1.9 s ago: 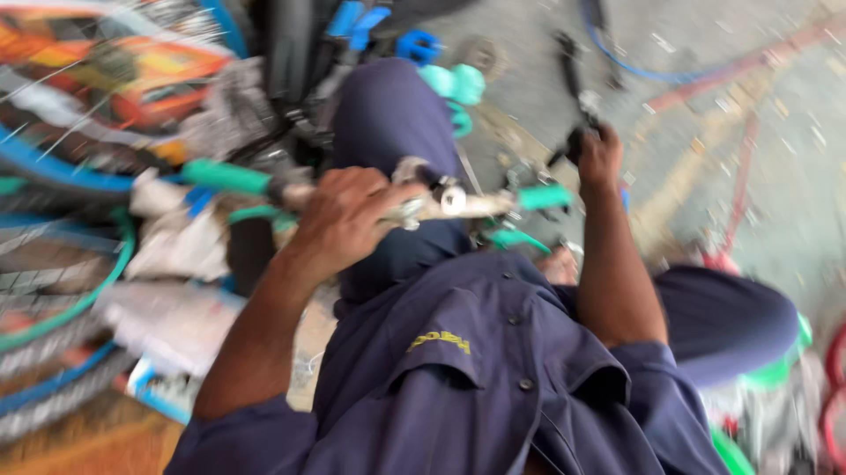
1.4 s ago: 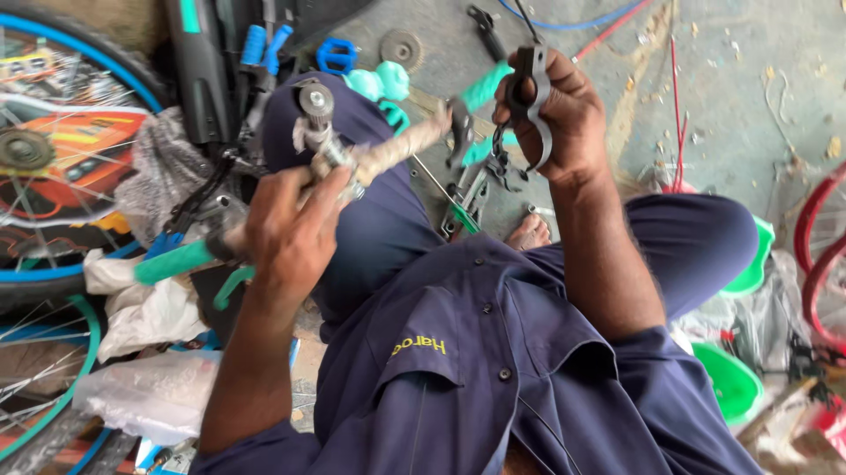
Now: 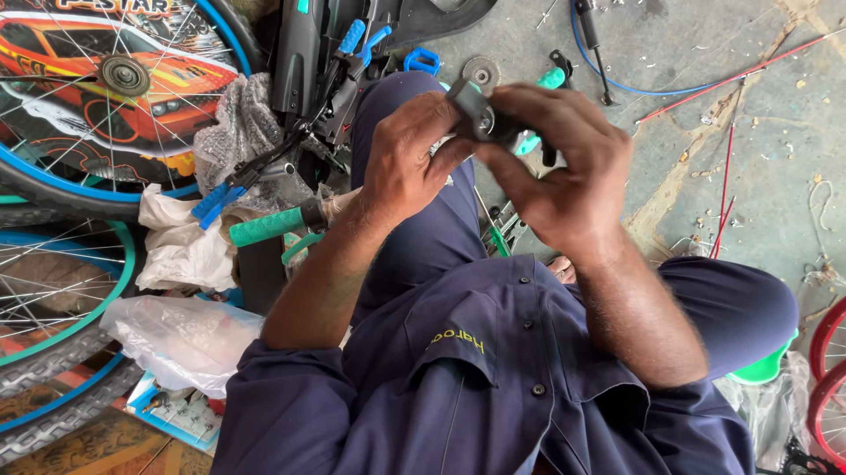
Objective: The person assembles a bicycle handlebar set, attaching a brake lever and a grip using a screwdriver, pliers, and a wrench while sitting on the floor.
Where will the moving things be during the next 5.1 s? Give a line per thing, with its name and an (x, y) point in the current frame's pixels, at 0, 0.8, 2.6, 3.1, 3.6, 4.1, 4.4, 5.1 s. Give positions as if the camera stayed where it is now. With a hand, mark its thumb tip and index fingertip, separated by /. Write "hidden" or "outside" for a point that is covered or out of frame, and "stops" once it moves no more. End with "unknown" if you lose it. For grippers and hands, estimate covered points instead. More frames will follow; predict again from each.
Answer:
handlebar with teal grips: (410, 178) (428, 172) (407, 139) (435, 137) (476, 99) (430, 119) (413, 127) (423, 143)
black plastic clamp bracket: (476, 113) (454, 142) hidden hidden hidden (401, 26) (405, 32) (417, 44)
black plastic sleeve: hidden hidden hidden hidden hidden hidden (594, 29) (492, 54)
left hand: (475, 141)/(472, 105) (488, 148)/(476, 96) (459, 50)/(449, 13) (470, 82)/(451, 52) (468, 73)/(450, 37) (469, 94)/(468, 39) (470, 81)/(469, 35) (477, 99)/(475, 41)
right hand: (479, 145)/(507, 91) (442, 161)/(454, 124) (568, 99)/(574, 92) (463, 76)/(469, 27) (582, 139)/(597, 135) (560, 164)/(568, 163) (606, 52)/(610, 25) (459, 102)/(499, 21)

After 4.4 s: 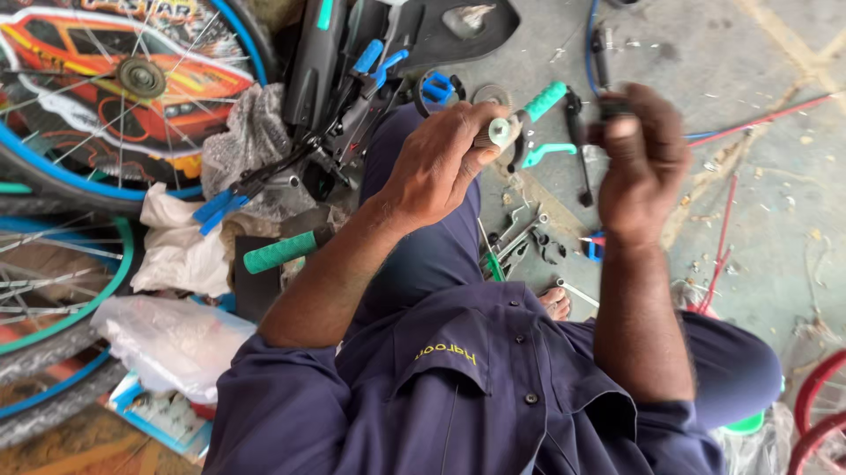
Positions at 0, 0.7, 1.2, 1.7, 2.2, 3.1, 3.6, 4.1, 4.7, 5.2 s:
handlebar with teal grips: (436, 185) (443, 197) (437, 199) (437, 201) (447, 202) (448, 200) (451, 204) (457, 207) (460, 203) (463, 208)
black plastic clamp bracket: (439, 100) (448, 108) (447, 110) (452, 114) (460, 117) (466, 120) (482, 135) (503, 144) stops
black plastic sleeve: (613, 108) (519, 130) (510, 142) (524, 149) (538, 156) (541, 176) (541, 200) (566, 208) (564, 208) (580, 219)
left hand: (495, 150)/(499, 109) (499, 162)/(503, 112) (501, 159)/(517, 108) (513, 164)/(518, 124) (518, 177)/(509, 150) (528, 194)/(536, 151) (522, 210)/(539, 175) (551, 213)/(558, 195) (557, 205)/(563, 183) (543, 226)/(567, 187)
right hand: (623, 130)/(629, 106) (483, 169)/(528, 102) (487, 151)/(524, 123) (514, 171)/(550, 132) (531, 179)/(532, 98) (626, 224)/(539, 88) (597, 177)/(500, 156) (650, 112)/(536, 163) (620, 125)/(544, 164) (693, 166)/(554, 179)

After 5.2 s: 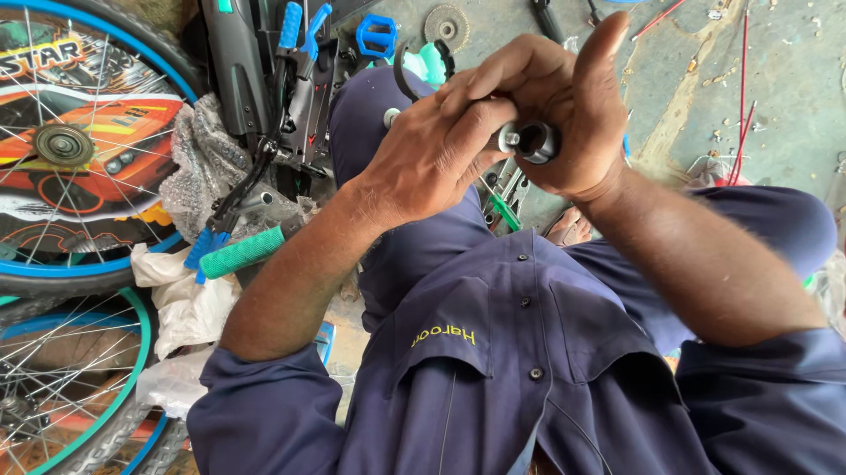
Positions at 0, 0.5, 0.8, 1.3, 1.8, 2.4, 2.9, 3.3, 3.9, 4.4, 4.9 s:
handlebar with teal grips: (410, 172) (418, 167) (418, 168) (410, 166) (426, 181) (412, 169) (413, 157) (447, 157) (444, 117) (423, 129) (394, 126)
black plastic clamp bracket: (423, 79) (426, 79) (427, 82) (428, 83) hidden hidden hidden hidden (415, 104) (387, 114) (357, 116)
black plastic sleeve: (535, 141) (535, 147) (528, 148) (529, 151) (506, 150) (500, 130) (495, 114) (491, 101) (387, 31) (311, 60) (280, 70)
metal pliers: hidden hidden hidden hidden hidden hidden hidden hidden (572, 177) (572, 177) (535, 162)
left hand: (504, 159)/(511, 109) (512, 156)/(492, 120) (508, 148)/(495, 124) (501, 171)/(499, 140) (478, 168)/(491, 135) (481, 144)/(499, 91) (505, 136)/(497, 97) (496, 127)/(496, 82) (423, 66)/(392, 9) (364, 97)/(326, 34) (335, 99)/(296, 41)
right hand: (640, 34)/(489, 108) (680, 53)/(551, 144) (671, 60)/(535, 131) (620, 32)/(449, 112) (502, 95)/(447, 124) (494, 32)/(455, 103) (491, 25)/(464, 59) outside/(460, 22) (633, 58)/(620, 61) (505, 167)/(499, 166) (477, 185)/(473, 165)

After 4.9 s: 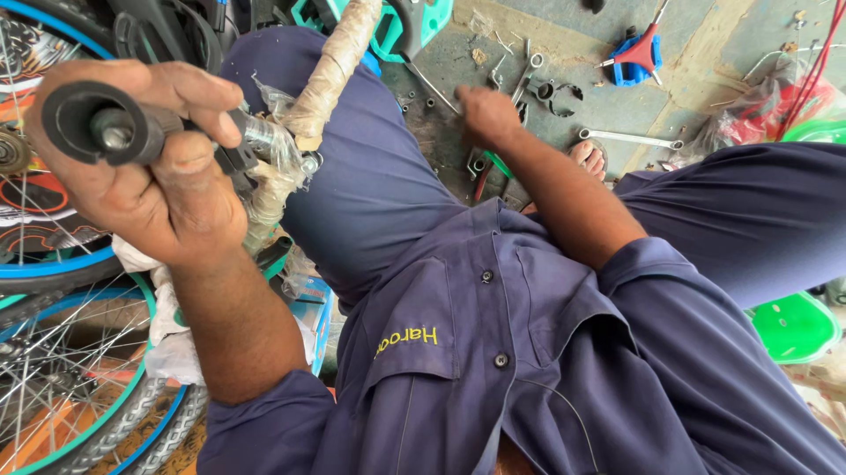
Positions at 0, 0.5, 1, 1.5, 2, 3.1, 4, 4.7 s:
handlebar with teal grips: (288, 152) (211, 169) (229, 189) (223, 191) (254, 187) (255, 186) (243, 195) (252, 193)
black plastic clamp bracket: (233, 152) hidden hidden hidden hidden hidden (133, 90) hidden
black plastic sleeve: (99, 125) (116, 111) (190, 68) (169, 67) (199, 54) (204, 62) (192, 89) (204, 88)
metal pliers: (492, 152) (463, 184) (433, 216) (196, 427) (108, 329) outside outside hidden
left hand: (190, 146)/(119, 70) (160, 139)/(103, 68) (231, 110)/(145, 26) (213, 102)/(129, 28) (239, 85)/(154, 15) (248, 97)/(179, 36) (225, 116)/(167, 56) (218, 121)/(180, 72)
right hand: (469, 124)/(464, 100) (503, 116)/(522, 99) (517, 76)/(524, 65) (507, 108)/(519, 17) (376, 94)/outside (370, 111)/outside (215, 140)/(172, 33) (372, 33)/outside

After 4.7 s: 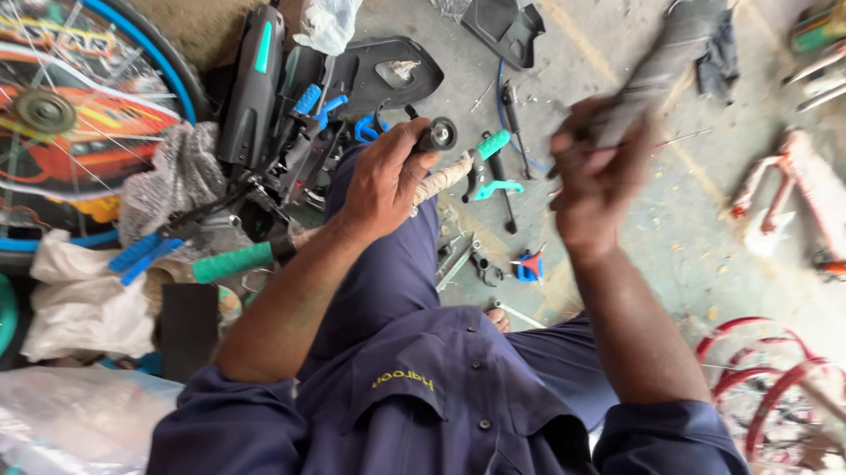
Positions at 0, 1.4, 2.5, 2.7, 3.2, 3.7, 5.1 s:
black plastic sleeve: (438, 135) (433, 131) (425, 134) (424, 129) (416, 130) (405, 138) (401, 152)
metal pliers: (641, 86) (485, 172) (521, 184) (475, 173) (466, 165) (478, 177) (458, 258)
left hand: (431, 151)/(429, 123) (438, 151)/(427, 115) (433, 146)/(423, 100) (434, 147)/(422, 103) (428, 147)/(414, 113) (419, 147)/(401, 116) (410, 184)/(384, 119)
right hand: (548, 143)/(584, 105) (514, 190)/(522, 164) (503, 196)/(524, 163) (492, 199)/(492, 168) (491, 192)/(498, 157) (479, 189)/(482, 165) (462, 271)/(462, 244)

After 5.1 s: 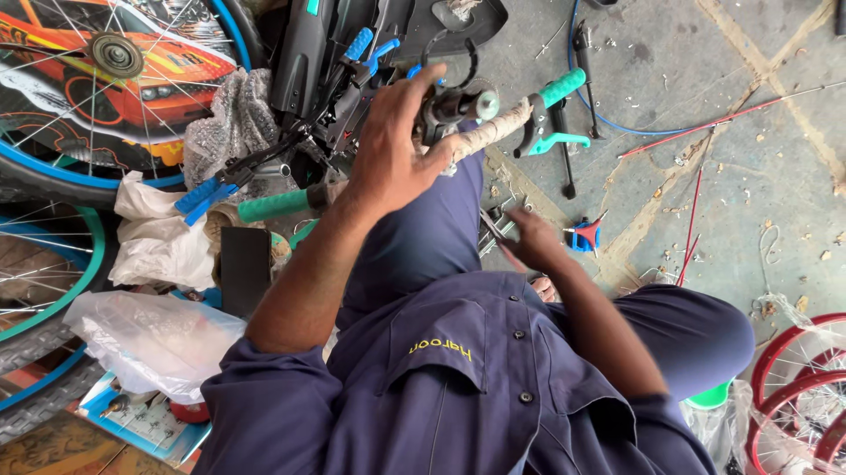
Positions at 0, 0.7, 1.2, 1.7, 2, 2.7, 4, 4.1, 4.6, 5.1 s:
handlebar with teal grips: (443, 152) (436, 157) (433, 172) (430, 176) (430, 175) (428, 197) (437, 204) (441, 204) (444, 213) (465, 189)
black plastic clamp bracket: (443, 95) (448, 117) (457, 150) (458, 163) (461, 164) (465, 200) (466, 188) (470, 184) (465, 186) (458, 159)
black plastic sleeve: (452, 106) (471, 125) (476, 165) (478, 177) (481, 175) (478, 221) (490, 198) (494, 193) (494, 205) (489, 173)
left hand: (458, 143)/(438, 65) (439, 131)/(446, 86) (470, 191)/(448, 103) (481, 199)/(455, 113) (477, 193)/(454, 124) (453, 218)/(437, 160) (460, 205)/(444, 141) (465, 199)/(451, 134) (459, 199)/(475, 165) (457, 169)/(462, 139)
right hand: (502, 241)/(505, 213) (491, 113)/(472, 84) (465, 134)/(444, 126) (454, 139)/(448, 133) (468, 130)/(462, 134) (476, 184)/(467, 175) (489, 177)/(471, 177) (482, 206)/(481, 168) (459, 215)/(482, 169) (492, 215)/(566, 154)

